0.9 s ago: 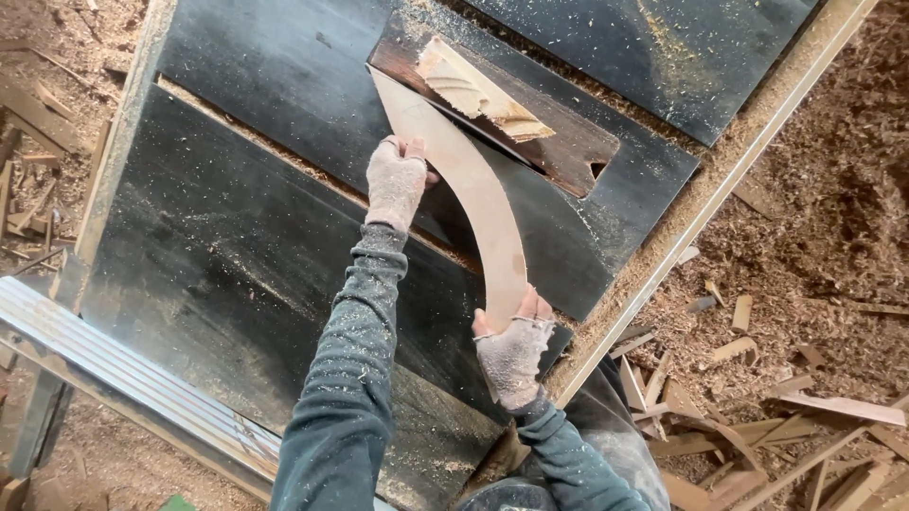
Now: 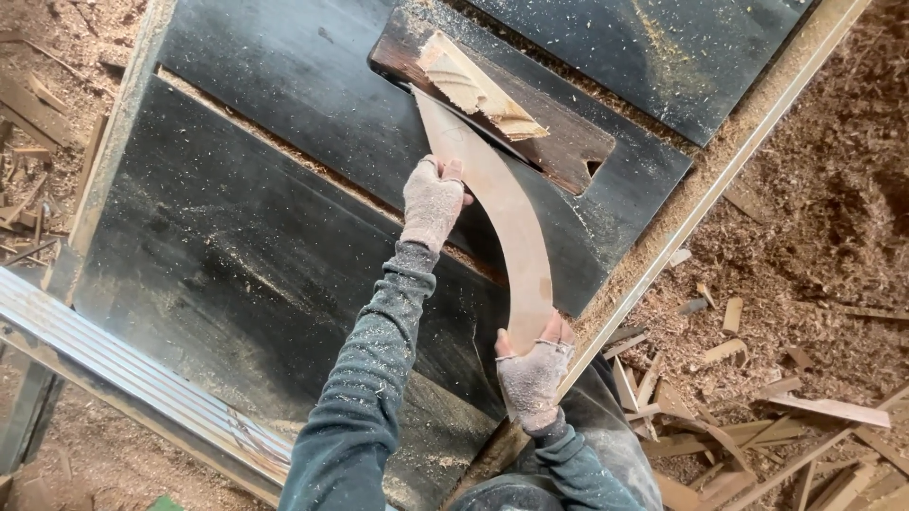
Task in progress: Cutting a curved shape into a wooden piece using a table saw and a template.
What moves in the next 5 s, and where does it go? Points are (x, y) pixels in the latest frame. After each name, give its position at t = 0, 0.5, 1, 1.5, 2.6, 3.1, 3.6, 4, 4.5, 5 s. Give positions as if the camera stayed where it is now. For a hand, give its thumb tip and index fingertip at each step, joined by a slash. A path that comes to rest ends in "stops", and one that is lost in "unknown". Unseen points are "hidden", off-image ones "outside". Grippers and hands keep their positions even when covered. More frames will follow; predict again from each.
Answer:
curved light wooden piece: (516, 224) (483, 205) (504, 218) (502, 217) (510, 227) (482, 205) (507, 224) (513, 231) (502, 225) (537, 255)
left hand: (454, 160)/(448, 181) (419, 135)/(412, 155) (445, 155)/(436, 175) (445, 156)/(440, 173) (453, 163)/(444, 184) (425, 145)/(416, 165) (455, 163)/(452, 179) (457, 168)/(457, 184) (447, 160)/(446, 176) (493, 216)/(489, 231)
right hand: (503, 331)/(556, 311) (474, 309)/(527, 286) (491, 328)/(546, 306) (487, 325)/(541, 302) (491, 336)/(549, 317) (471, 319)/(526, 297) (487, 338)/(545, 312) (491, 341)/(547, 316) (480, 336)/(534, 309) (515, 368)/(572, 346)

